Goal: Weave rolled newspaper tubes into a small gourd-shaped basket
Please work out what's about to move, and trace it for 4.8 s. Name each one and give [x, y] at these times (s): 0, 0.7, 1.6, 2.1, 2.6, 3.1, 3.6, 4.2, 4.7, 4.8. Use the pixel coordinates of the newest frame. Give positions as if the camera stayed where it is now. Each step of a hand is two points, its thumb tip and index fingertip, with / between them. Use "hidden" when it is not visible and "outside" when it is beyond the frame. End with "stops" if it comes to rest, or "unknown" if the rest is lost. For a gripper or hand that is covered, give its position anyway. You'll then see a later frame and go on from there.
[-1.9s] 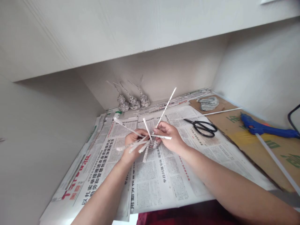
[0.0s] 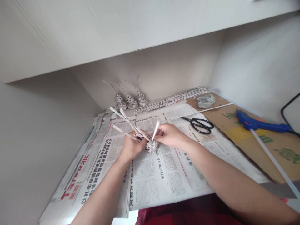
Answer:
right hand: [154, 138]/[155, 138] [152, 134]/[153, 135] [153, 138]/[144, 138] [153, 136]/[149, 137] [152, 128]/[153, 131] [157, 119]/[155, 128] [163, 118]/[162, 112] [157, 121]/[154, 131] [153, 126]/[156, 131] [151, 127]/[154, 132]

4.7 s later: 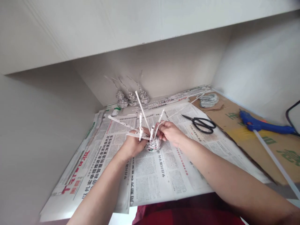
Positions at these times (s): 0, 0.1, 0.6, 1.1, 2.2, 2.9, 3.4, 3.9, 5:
left hand: [150, 137]/[156, 137] [149, 138]/[157, 138] [149, 140]/[154, 143] [145, 137]/[152, 135] [149, 136]/[152, 130] [147, 134]/[149, 133] [149, 135]/[151, 134] [148, 135]/[151, 133] [149, 138]/[151, 137]
right hand: [155, 124]/[157, 129] [153, 125]/[156, 130] [157, 117]/[156, 123] [156, 123]/[157, 124] [151, 138]/[147, 136] [153, 130]/[153, 130] [159, 120]/[158, 125] [153, 130]/[155, 129] [153, 124]/[152, 128]

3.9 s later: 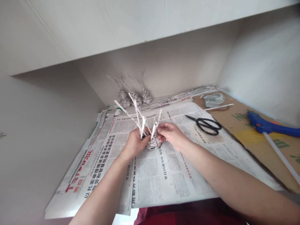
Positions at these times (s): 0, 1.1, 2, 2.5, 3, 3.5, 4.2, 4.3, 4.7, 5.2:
right hand: [155, 130]/[157, 130] [156, 125]/[154, 129] [155, 128]/[149, 126] [157, 134]/[151, 131] [162, 132]/[159, 134] [160, 134]/[158, 136] [157, 135]/[158, 138] [155, 136]/[157, 138] [155, 130]/[161, 141] [160, 136]/[156, 136]

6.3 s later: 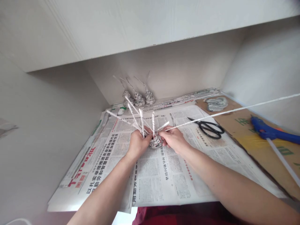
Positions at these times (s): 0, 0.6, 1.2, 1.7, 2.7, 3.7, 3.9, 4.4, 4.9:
partly woven newspaper basket with long spokes: [156, 141] [154, 142] [156, 143] [155, 142] [158, 144] [158, 146] [158, 146] stops
left hand: [151, 134]/[152, 135] [151, 135]/[152, 135] [154, 135]/[154, 130] [152, 135]/[156, 133] [155, 138]/[158, 132] [154, 139]/[158, 136] [155, 138]/[156, 137] [154, 147]/[158, 140] [158, 142]/[158, 140]
right hand: [159, 133]/[160, 136] [155, 132]/[157, 145] [157, 136]/[156, 135] [160, 135]/[159, 136] [161, 132]/[163, 132] [162, 136]/[157, 134] [162, 137]/[155, 133] stops

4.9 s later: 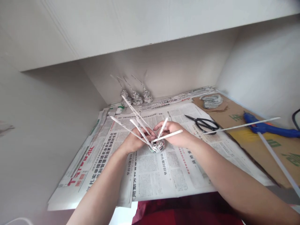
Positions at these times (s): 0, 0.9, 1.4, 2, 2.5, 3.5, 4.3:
partly woven newspaper basket with long spokes: [157, 145] [157, 146] [157, 146] [154, 137] [154, 136] [155, 146] [154, 144]
left hand: [156, 138]/[156, 137] [156, 137]/[157, 135] [156, 138]/[158, 135] [150, 131]/[150, 130] [150, 130]/[150, 130] [160, 136]/[159, 130] [157, 132]/[156, 128]
right hand: [160, 136]/[154, 131] [163, 138]/[158, 135] [167, 141]/[162, 144] [161, 131]/[159, 127] [162, 128]/[157, 128] [158, 129]/[161, 135] [157, 128]/[155, 127]

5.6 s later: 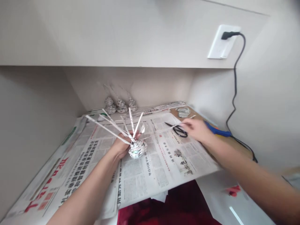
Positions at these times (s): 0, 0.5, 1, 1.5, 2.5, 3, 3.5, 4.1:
partly woven newspaper basket with long spokes: hidden [135, 148] [140, 153] [141, 156] [141, 156] [141, 156] [140, 158] [139, 160]
blue hot glue gun: [216, 130] [211, 128] [201, 138] [171, 145] [191, 134] [215, 133] [204, 134] [204, 134]
right hand: [182, 126]/[182, 127] [216, 133]/[211, 128] [198, 146]/[193, 143] [173, 153]/[168, 149] [194, 141]/[190, 133] [225, 136]/[215, 131] [162, 138]/[157, 136] [153, 142]/[151, 142]

